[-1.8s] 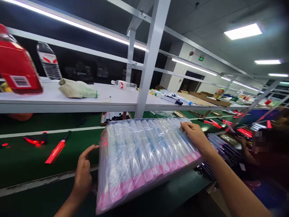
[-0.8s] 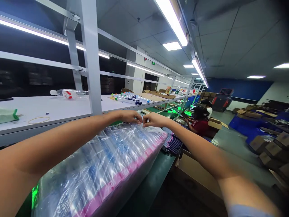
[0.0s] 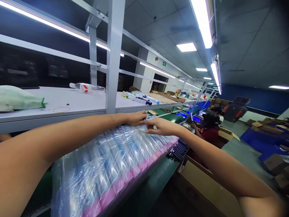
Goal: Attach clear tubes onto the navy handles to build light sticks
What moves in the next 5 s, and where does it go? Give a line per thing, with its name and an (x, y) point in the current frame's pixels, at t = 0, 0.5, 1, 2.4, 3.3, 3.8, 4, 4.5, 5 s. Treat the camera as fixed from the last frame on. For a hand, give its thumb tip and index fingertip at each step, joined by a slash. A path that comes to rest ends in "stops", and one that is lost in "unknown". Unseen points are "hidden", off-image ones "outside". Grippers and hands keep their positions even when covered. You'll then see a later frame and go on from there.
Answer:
plastic bag of clear tubes with pink caps: (115, 166) (117, 169) (115, 173) (112, 175) (102, 183) (101, 186) (99, 189) (93, 191) (90, 192)
left hand: (147, 124)/(145, 123) (149, 123)/(147, 122) (130, 134)/(137, 133) (123, 139)/(133, 134) (102, 146)/(104, 151) (109, 141)/(105, 145) (108, 140)/(104, 145) (107, 142)/(112, 143) (111, 143)/(111, 143)
right hand: (146, 133)/(147, 131) (149, 137)/(151, 137) (129, 145)/(133, 135) (111, 153)/(120, 146) (109, 149)/(114, 146) (119, 164)/(129, 159) (111, 157)/(118, 144) (88, 163)/(106, 154) (95, 179)/(116, 168)

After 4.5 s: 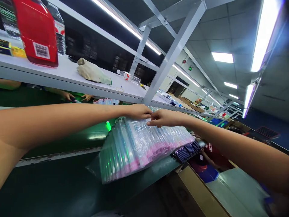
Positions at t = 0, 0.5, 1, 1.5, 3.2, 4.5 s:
plastic bag of clear tubes with pink caps: (141, 143) (136, 145) (136, 144) (136, 144) (163, 131) (164, 140)
strip of clear packing tape: hidden hidden hidden hidden (226, 125) (201, 192)
left hand: (152, 118)/(152, 121) (152, 120)/(149, 121) (151, 115)/(148, 119) (147, 121)/(151, 121) (170, 109)/(164, 108) (200, 125)/(193, 127)
right hand: (146, 125)/(152, 125) (148, 136)/(157, 136) (147, 126)/(150, 122) (137, 130)/(148, 132) (242, 120)/(245, 126) (223, 187)/(217, 190)

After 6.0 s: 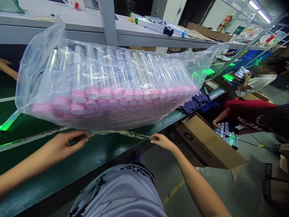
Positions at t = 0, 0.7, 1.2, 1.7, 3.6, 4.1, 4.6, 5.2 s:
plastic bag of clear tubes with pink caps: (115, 87) (115, 87) (115, 87) (115, 87) (127, 100) (123, 97) (114, 89) (104, 83)
left hand: (92, 142)/(94, 137) (95, 130)/(89, 129) (95, 131)/(91, 133) (96, 132)/(93, 132) (97, 127)/(97, 120) unknown
right hand: (151, 142)/(151, 141) (157, 120)/(157, 120) (168, 120)/(165, 118) (171, 121)/(170, 120) (157, 110)/(155, 107) unknown

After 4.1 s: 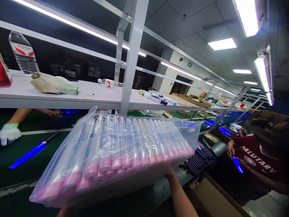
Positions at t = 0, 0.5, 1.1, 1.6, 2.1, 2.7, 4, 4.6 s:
plastic bag of clear tubes with pink caps: (127, 157) (122, 161) (116, 154) (117, 152) (114, 153) (116, 158) (123, 164) (118, 169)

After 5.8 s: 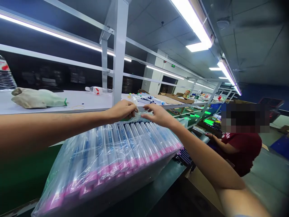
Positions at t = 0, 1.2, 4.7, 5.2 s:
plastic bag of clear tubes with pink caps: (115, 160) (114, 160) (138, 157) (128, 172)
left hand: (137, 109)/(138, 114) (133, 102)/(133, 105) unknown
right hand: (141, 111)/(143, 108) (140, 123)/(138, 125) outside/(107, 208) unknown

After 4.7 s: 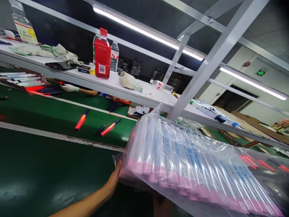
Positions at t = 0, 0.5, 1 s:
plastic bag of clear tubes with pink caps: (190, 166) (177, 173) (158, 153)

